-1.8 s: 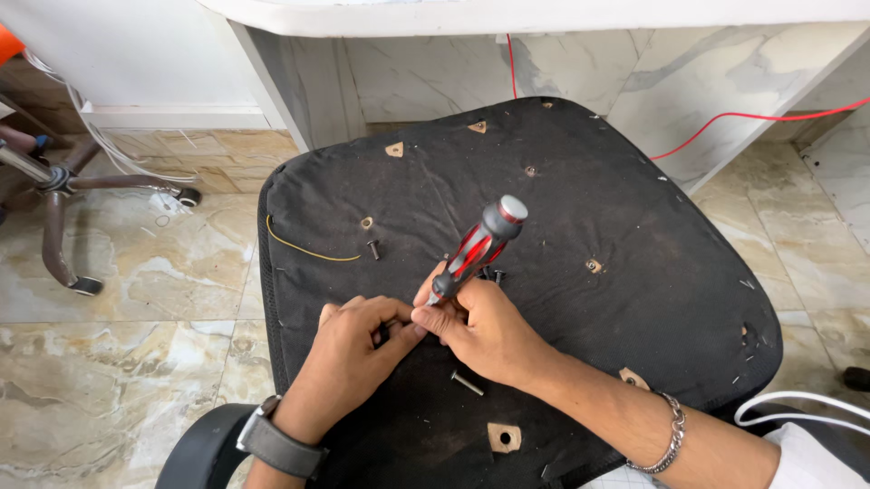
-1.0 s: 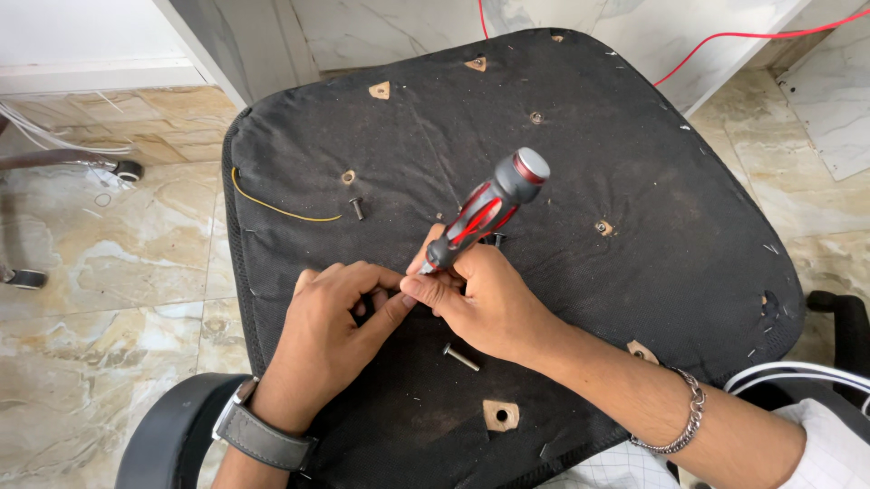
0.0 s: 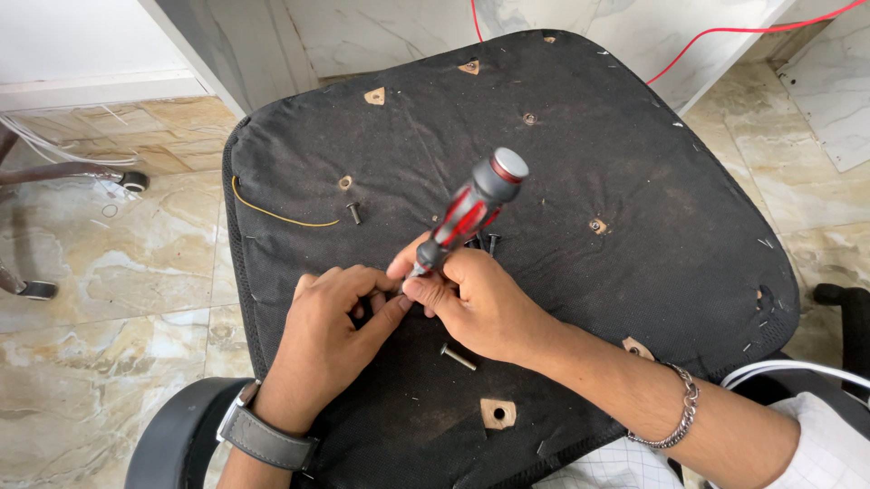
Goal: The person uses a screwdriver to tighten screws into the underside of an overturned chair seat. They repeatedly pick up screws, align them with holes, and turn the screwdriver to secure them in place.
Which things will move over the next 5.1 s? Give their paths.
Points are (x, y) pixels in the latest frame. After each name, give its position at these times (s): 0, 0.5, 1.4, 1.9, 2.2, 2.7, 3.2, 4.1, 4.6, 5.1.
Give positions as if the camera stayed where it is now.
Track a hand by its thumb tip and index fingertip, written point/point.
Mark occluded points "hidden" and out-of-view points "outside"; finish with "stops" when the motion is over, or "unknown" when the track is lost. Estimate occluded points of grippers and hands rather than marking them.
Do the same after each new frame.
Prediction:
red and grey screwdriver: (469, 213) (469, 204) (464, 206) (462, 200) (473, 221) (461, 199) (468, 201) (480, 206) (476, 202) (459, 198)

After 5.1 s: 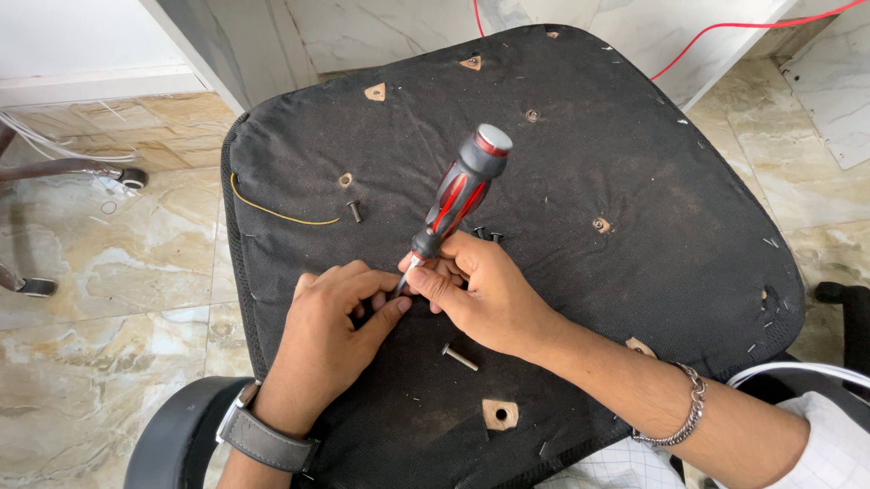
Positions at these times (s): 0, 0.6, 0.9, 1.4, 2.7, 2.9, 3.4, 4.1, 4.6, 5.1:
red and grey screwdriver: (459, 194) (477, 215) (476, 209) (490, 221) (543, 177) (549, 173) (648, 132) (653, 137) (598, 199) (555, 207)
black fabric chair seat: (496, 249) (496, 249) (496, 249) (496, 249) (496, 249) (496, 249) (489, 262) (480, 268) (456, 281) (462, 284)
left hand: (405, 307)/(401, 290) (406, 308)/(400, 294) (406, 307)/(400, 292) (407, 307)/(399, 292) (288, 292)/(232, 261) (354, 334)/(308, 279) (463, 415)/(409, 303) (475, 425)/(452, 333) (385, 382)/(380, 316) (425, 330)/(415, 277)
right hand: (407, 275)/(401, 271) (400, 286)/(412, 292) (403, 283)/(400, 279) (399, 283)/(416, 290) (544, 221)/(583, 232) (556, 220)/(582, 202) (643, 174)/(669, 149) (643, 180)/(669, 157) (600, 249)/(631, 211) (560, 267)/(574, 264)

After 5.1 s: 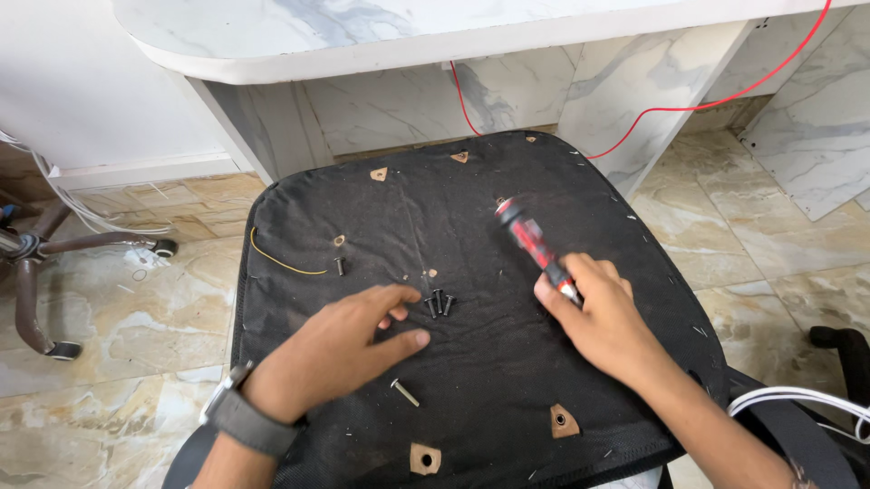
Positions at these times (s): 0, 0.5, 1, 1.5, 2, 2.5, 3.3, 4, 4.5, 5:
red and grey screwdriver: (531, 240) (513, 171) (521, 139) (528, 145) (533, 139) (547, 146) (539, 137) (483, 129) (507, 123) (496, 128)
left hand: (423, 340)/(416, 300) (436, 250)/(417, 219) (451, 256)/(437, 220) (453, 254)/(439, 221) (453, 240)/(440, 210) (459, 181)/(447, 149) (468, 185)/(456, 157) (451, 165)/(451, 162) (465, 165)/(464, 161) (461, 169)/(462, 166)
right hand: (539, 290)/(553, 288) (495, 185)/(497, 209) (474, 169)/(491, 178) (481, 174)/(494, 177) (482, 166)/(497, 167) (492, 166)/(513, 161) (491, 159)/(509, 149) (451, 140)/(462, 135) (470, 134)/(480, 131) (465, 138)/(477, 136)

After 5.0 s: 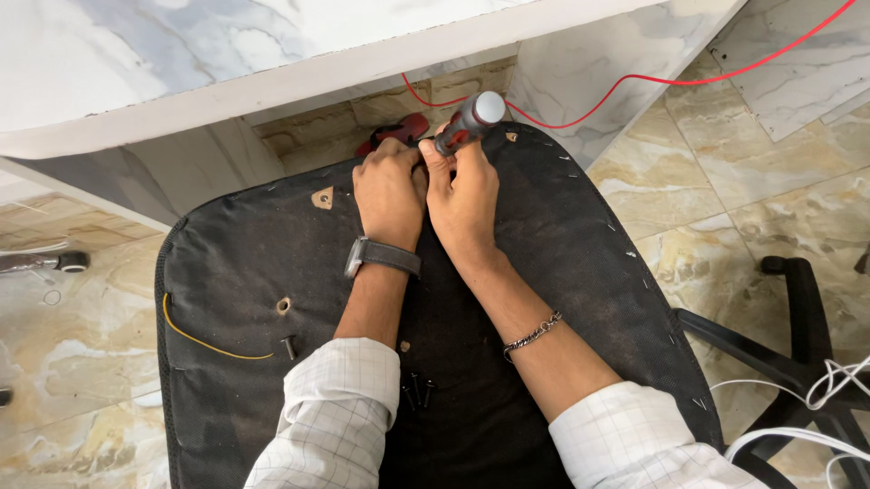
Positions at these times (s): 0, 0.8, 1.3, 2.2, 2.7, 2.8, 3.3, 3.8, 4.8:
red and grey screwdriver: (465, 125) (489, 118) (475, 108) (443, 97) (447, 96) (438, 94) (471, 85) (463, 82) (454, 98)
left hand: (420, 166)/(421, 159) (439, 165)/(435, 160) (443, 160)/(441, 153) (430, 153)/(430, 151) (424, 154)/(424, 156) (422, 152)/(422, 147) (435, 154)/(431, 142) (432, 150)/(427, 153) (438, 157)/(438, 153)
right hand: (423, 143)/(438, 136) (444, 138)/(467, 127) (444, 143)/(454, 137) (429, 141)/(439, 138) (418, 138)/(423, 134) (416, 140)/(422, 138) (436, 140)/(431, 132) (432, 136)/(443, 141) (440, 134)/(447, 142)

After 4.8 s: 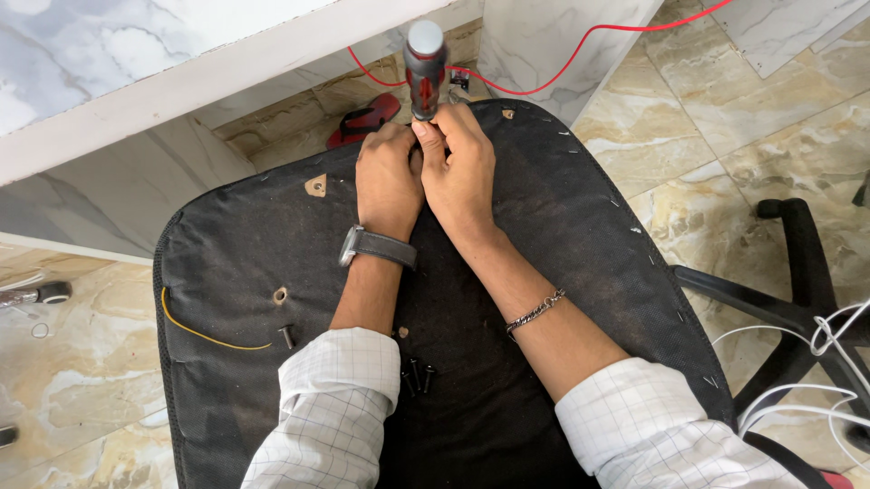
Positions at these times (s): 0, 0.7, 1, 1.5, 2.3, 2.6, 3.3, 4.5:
red and grey screwdriver: (426, 79) (434, 76) (427, 79) (409, 98) (438, 72) (420, 80) (435, 78) (435, 79)

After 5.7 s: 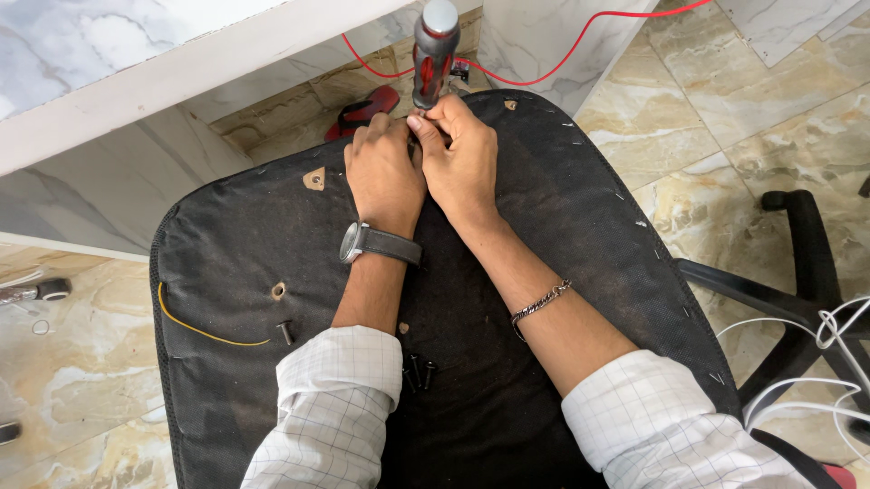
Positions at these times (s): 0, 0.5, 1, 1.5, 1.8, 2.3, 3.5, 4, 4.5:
red and grey screwdriver: (432, 64) (446, 45) (455, 54) (458, 68) (461, 91) (512, 56) (530, 70) (532, 66) (532, 63)
left hand: (416, 136)/(407, 137) (418, 140)/(409, 137) (423, 138)/(415, 134) (421, 139)/(411, 135) (420, 138)/(409, 133) (427, 137)/(419, 131) (435, 138)/(406, 141) stops
right hand: (411, 115)/(418, 118) (416, 112)/(426, 119) (424, 115)/(420, 109) (417, 114)/(428, 102) (419, 121)/(422, 113) (449, 99)/(458, 94) (453, 99)/(460, 97) (456, 95)/(465, 93) (455, 95)/(465, 92)

